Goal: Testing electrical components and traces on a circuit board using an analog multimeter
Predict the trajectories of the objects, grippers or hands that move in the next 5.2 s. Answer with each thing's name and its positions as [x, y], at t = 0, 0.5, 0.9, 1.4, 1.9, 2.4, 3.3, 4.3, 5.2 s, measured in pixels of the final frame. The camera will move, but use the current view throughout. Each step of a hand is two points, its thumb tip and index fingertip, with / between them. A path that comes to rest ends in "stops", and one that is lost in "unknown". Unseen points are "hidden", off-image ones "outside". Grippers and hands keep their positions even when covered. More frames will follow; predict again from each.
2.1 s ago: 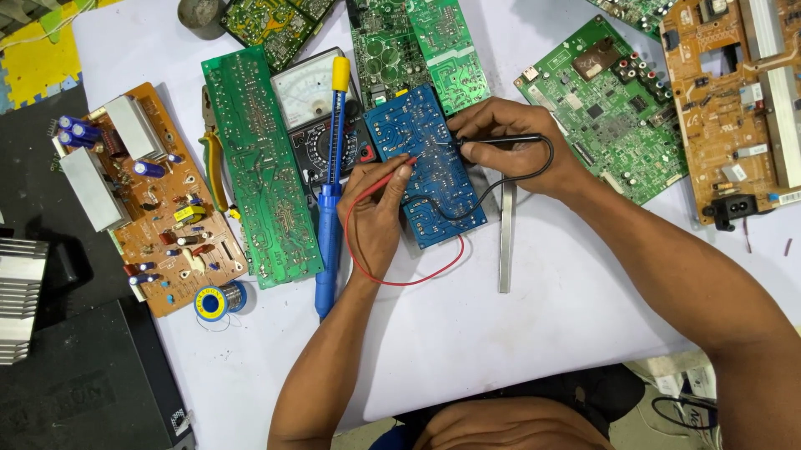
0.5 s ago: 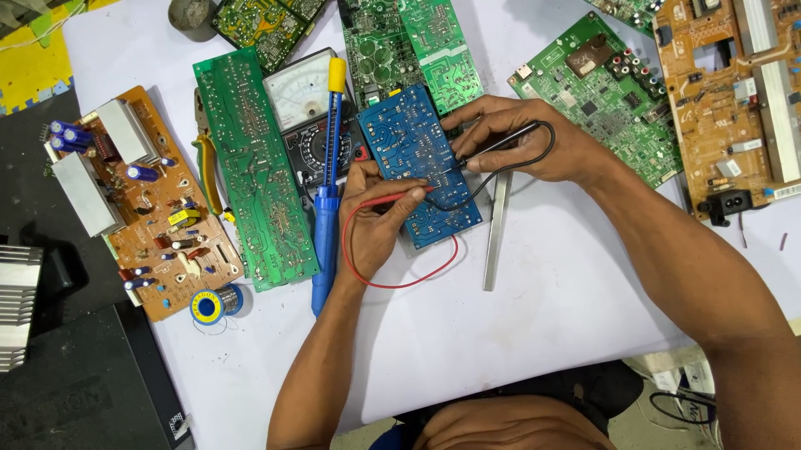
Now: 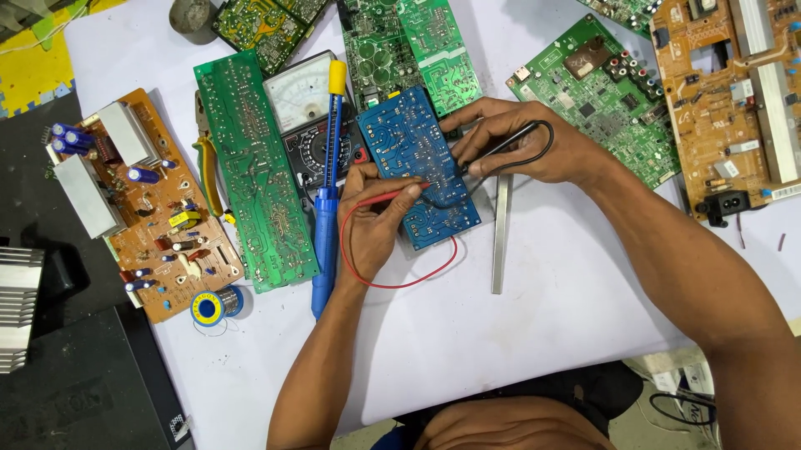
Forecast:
red multimeter probe: [400, 193] [388, 190] [389, 190] [386, 188] [383, 182] [386, 181] [386, 181] [385, 182] [407, 217]
black multimeter probe: [501, 145] [492, 145] [494, 144] [489, 159] [481, 155] [478, 161] [477, 156] stops
left hand: [416, 187]/[416, 177] [407, 181]/[408, 169] [406, 183]/[407, 173] [402, 179]/[403, 170] [398, 173]/[396, 159] [402, 172]/[399, 159] [403, 170]/[402, 157] [400, 171]/[401, 159] [588, 329]/[615, 274]
right hand: [468, 174]/[464, 165] [463, 176]/[453, 162] [458, 165]/[452, 155] [452, 179]/[450, 165] [446, 164]/[442, 149] [439, 168]/[439, 157] [441, 154]/[441, 147] [446, 157]/[447, 150] [449, 165]/[448, 150]

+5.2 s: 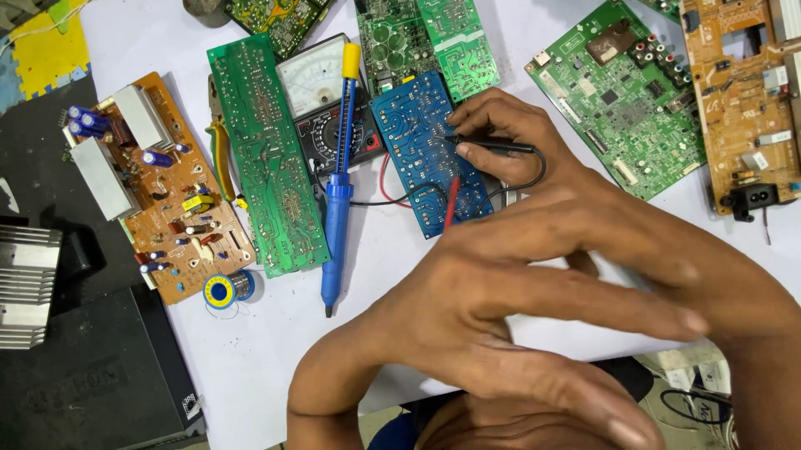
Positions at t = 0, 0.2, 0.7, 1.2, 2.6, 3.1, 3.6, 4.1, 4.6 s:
red multimeter probe: [452, 202] [452, 202] [452, 202] [452, 202] [452, 202] [452, 202] [452, 202] [415, 206] [401, 220]
left hand: [603, 320]/[635, 264] [651, 331]/[688, 267] [637, 362]/[669, 285] [630, 372]/[668, 280] [606, 442]/[634, 301] outside/[664, 310] [548, 372]/[575, 177] [421, 214]/[388, 187] [401, 248]/[395, 196]
right hand: [459, 151]/[460, 135] [459, 144]/[461, 130] [457, 141]/[457, 126] [455, 141]/[454, 124] [452, 143]/[451, 127] [452, 145]/[451, 126] [469, 124]/[456, 131] [464, 142]/[464, 131] [462, 141]/[460, 123]

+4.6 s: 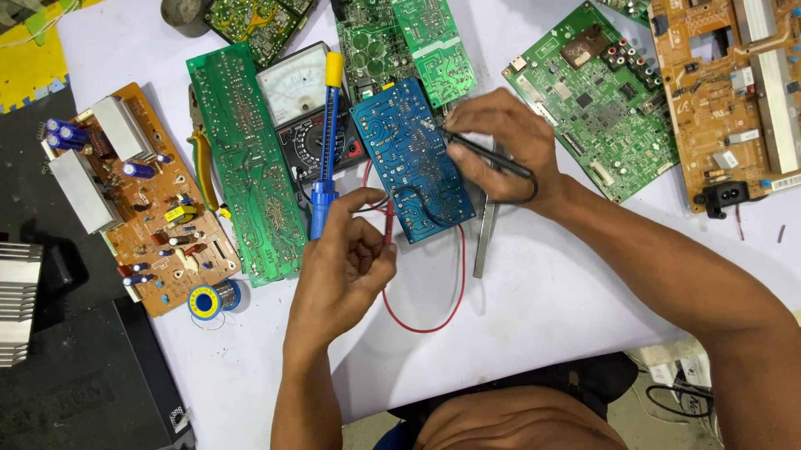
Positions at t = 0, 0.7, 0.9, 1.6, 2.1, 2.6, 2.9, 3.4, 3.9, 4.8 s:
red multimeter probe: [389, 225] [409, 208] [367, 179] [386, 198] [373, 181] [373, 174] [376, 174] [384, 172] stops
black multimeter probe: [489, 155] [463, 195] [473, 151] [481, 163] [482, 147] [478, 154] stops
left hand: [390, 253]/[383, 202] [432, 191]/[441, 173] [371, 186]/[377, 163] [402, 192]/[401, 189] [381, 175]/[383, 168] [383, 165]/[382, 159] [385, 166]/[384, 159] [398, 164]/[398, 158] [391, 164]/[392, 159] [397, 165]/[396, 158]
right hand: [448, 147]/[445, 129] [423, 181]/[415, 156] [439, 144]/[432, 107] [443, 178]/[439, 169] [443, 153]/[441, 140] [437, 157]/[435, 141] [438, 154]/[436, 141] [437, 146]/[435, 133] [439, 146]/[435, 134] [434, 152]/[432, 136]

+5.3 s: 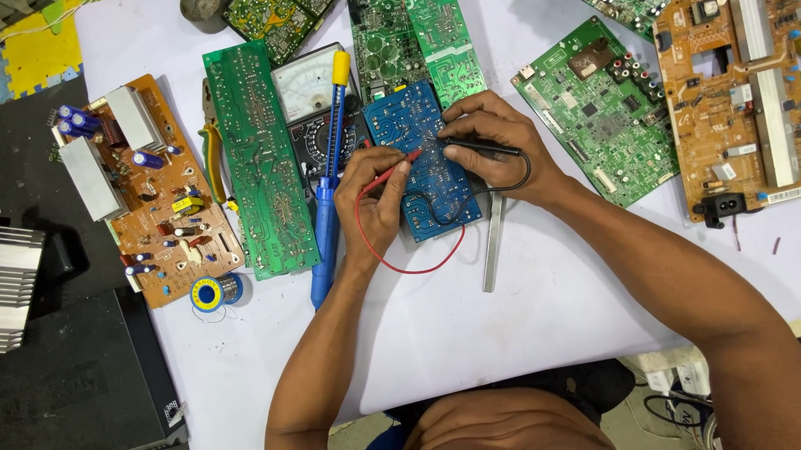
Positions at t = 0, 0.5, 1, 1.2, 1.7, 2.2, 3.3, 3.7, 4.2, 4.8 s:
red multimeter probe: [393, 171] [394, 171] [405, 186] [396, 183] [398, 190] [394, 186] [392, 185] [399, 197] [398, 190] [396, 191]
black multimeter probe: [482, 146] [482, 155] [482, 159] [491, 162] [491, 159] [496, 153] [491, 155] [474, 179] stops
left hand: [405, 163]/[406, 161] [405, 164]/[404, 162] [420, 183]/[418, 178] [411, 179]/[412, 175] [415, 187]/[414, 185] [411, 181]/[412, 179] [406, 181]/[408, 180] [415, 187]/[414, 186] stops
right hand: [446, 147]/[442, 133] [446, 156]/[444, 142] [444, 167]/[443, 154] [448, 174]/[442, 163] [448, 175]/[444, 162] [456, 168]/[452, 158] [449, 174]/[447, 165] [436, 174]/[436, 165] [439, 171]/[433, 158] [441, 175]/[438, 162]

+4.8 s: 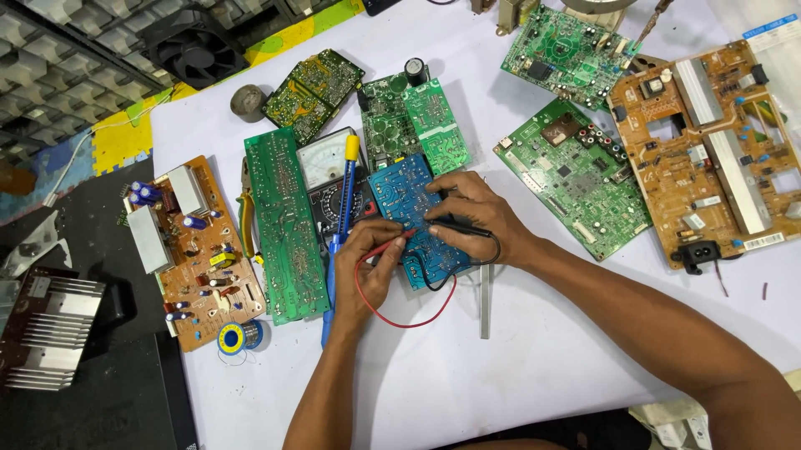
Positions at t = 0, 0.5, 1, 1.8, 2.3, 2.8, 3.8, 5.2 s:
left hand: [402, 240]/[402, 238] [410, 236]/[409, 231] [397, 229]/[399, 226] [394, 231]/[396, 230] [390, 228]/[389, 227] [396, 230]/[395, 229] [397, 229]/[398, 230] [401, 231]/[401, 233]

